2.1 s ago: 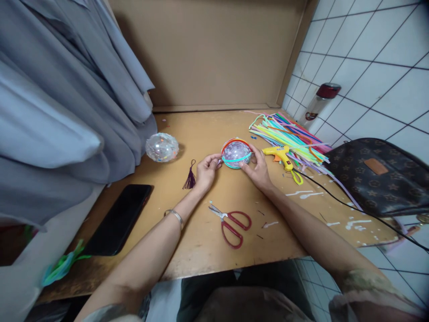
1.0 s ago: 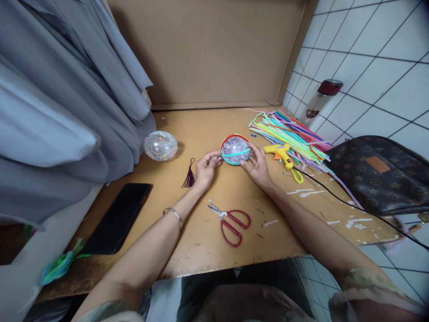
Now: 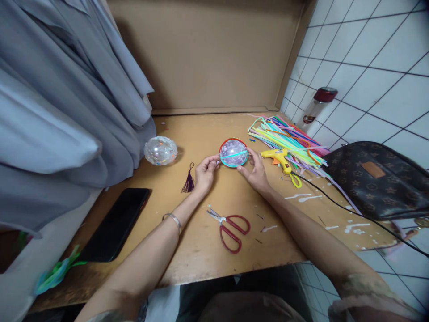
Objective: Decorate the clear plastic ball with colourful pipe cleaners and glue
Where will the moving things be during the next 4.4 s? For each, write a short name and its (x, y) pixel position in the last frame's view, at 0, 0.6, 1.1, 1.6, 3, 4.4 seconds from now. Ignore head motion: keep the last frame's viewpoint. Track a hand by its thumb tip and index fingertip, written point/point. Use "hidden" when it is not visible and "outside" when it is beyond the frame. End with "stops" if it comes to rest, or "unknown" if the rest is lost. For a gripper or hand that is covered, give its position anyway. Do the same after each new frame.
left hand: (218, 160)/(219, 158) (218, 159)/(218, 158) (218, 160)/(220, 158) (220, 160)/(221, 158) (224, 161)/(228, 161) (220, 153)/(220, 144)

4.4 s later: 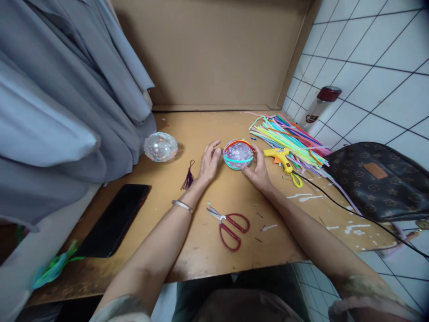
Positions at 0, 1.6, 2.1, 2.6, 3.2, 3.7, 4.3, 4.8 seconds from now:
right hand: (239, 166)/(250, 144) (238, 166)/(246, 145) (238, 166)/(245, 146) (238, 166)/(246, 146) (247, 162)/(252, 148) (262, 157)/(256, 160) (261, 164)/(255, 168) (254, 169)/(249, 170)

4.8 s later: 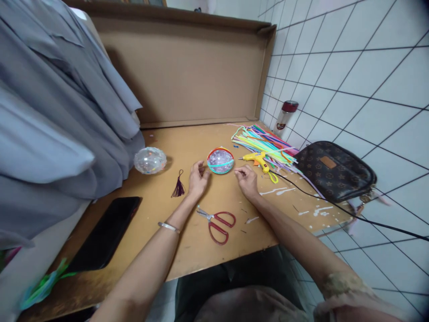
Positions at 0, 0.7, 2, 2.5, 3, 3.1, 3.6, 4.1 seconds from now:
blue pipe cleaner: hidden hidden (261, 133) (268, 114) (278, 82) (251, 93) (204, 144) (201, 156)
left hand: (207, 172)/(203, 162) (208, 172)/(202, 162) (207, 172)/(204, 163) (206, 172)/(204, 163) (202, 168)/(199, 160) (198, 166)/(193, 158) (191, 162)/(192, 154) (183, 160)/(176, 149)
right hand: (236, 171)/(233, 172) (241, 166)/(235, 167) (266, 138)/(273, 137) unknown

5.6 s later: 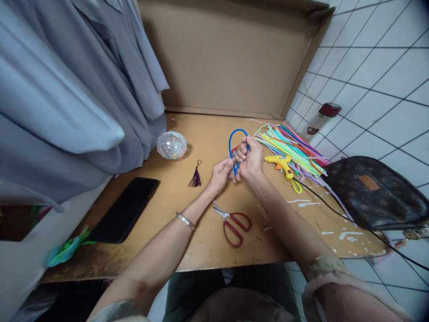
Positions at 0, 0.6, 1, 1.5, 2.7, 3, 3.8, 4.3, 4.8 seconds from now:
blue pipe cleaner: (234, 131) (235, 132) (233, 146) (239, 154) (238, 161) stops
left hand: (234, 160)/(235, 171) (233, 158)/(235, 168) (221, 155)/(223, 152) (223, 152)/(221, 155) (237, 164)/(232, 161) (237, 165)/(233, 157) (234, 161)/(234, 162) (240, 166)/(239, 166) (240, 167)/(238, 167)
right hand: (249, 129)/(246, 142) (247, 133)/(245, 143) (247, 145)/(244, 145) (254, 152)/(257, 157) (241, 164)/(236, 162) (243, 163)/(236, 165) (242, 163)/(238, 165) (242, 164)/(239, 169) (240, 165)/(239, 170)

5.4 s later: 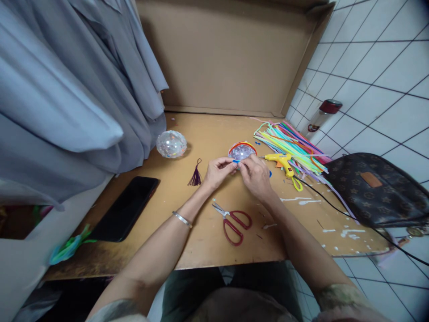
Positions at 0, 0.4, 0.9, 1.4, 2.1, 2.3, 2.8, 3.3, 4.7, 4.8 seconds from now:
blue pipe cleaner: (237, 162) (239, 162) (230, 156) (226, 156) (228, 153) (228, 153) stops
left hand: (240, 164)/(237, 166) (235, 158)/(233, 164) (213, 144)/(210, 152) (210, 143)/(207, 151) (210, 144)/(206, 151) (211, 144)/(206, 151) (211, 144)/(207, 151) (212, 145)/(208, 152) (214, 148)/(210, 154) (214, 148)/(210, 153)
right hand: (240, 163)/(238, 168) (239, 164)/(237, 162) (246, 158)/(247, 155) (239, 165)/(238, 164) (249, 159)/(248, 164) (249, 158)/(244, 158) (246, 160)/(241, 157) (249, 160)/(243, 159) (251, 160)/(245, 161) (252, 159)/(246, 159)

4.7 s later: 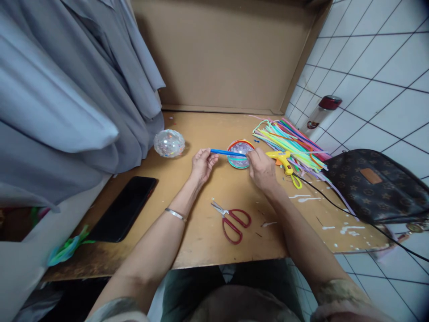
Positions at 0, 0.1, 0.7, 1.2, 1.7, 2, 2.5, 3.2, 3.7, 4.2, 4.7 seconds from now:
blue pipe cleaner: (229, 153) (229, 153) (235, 152) (238, 150) (242, 141) (242, 141) (242, 141) (242, 146) stops
left hand: (211, 146)/(208, 152) (212, 146)/(208, 152) (219, 153)/(218, 150) (221, 157)/(222, 156) (224, 146)/(226, 146) (226, 148)/(227, 148) (227, 149)/(229, 150) (227, 153)/(229, 155) (227, 155)/(228, 157) (228, 154)/(226, 156) (226, 155)/(224, 157)
right hand: (250, 158)/(244, 159) (250, 157)/(244, 158) (254, 153)/(249, 155) (256, 152)/(252, 154) (260, 146)/(254, 146) (259, 148)/(254, 147) (256, 151)/(252, 150) (256, 156)/(251, 155) (256, 159)/(249, 156) (256, 157)/(253, 156) (253, 156)/(255, 155)

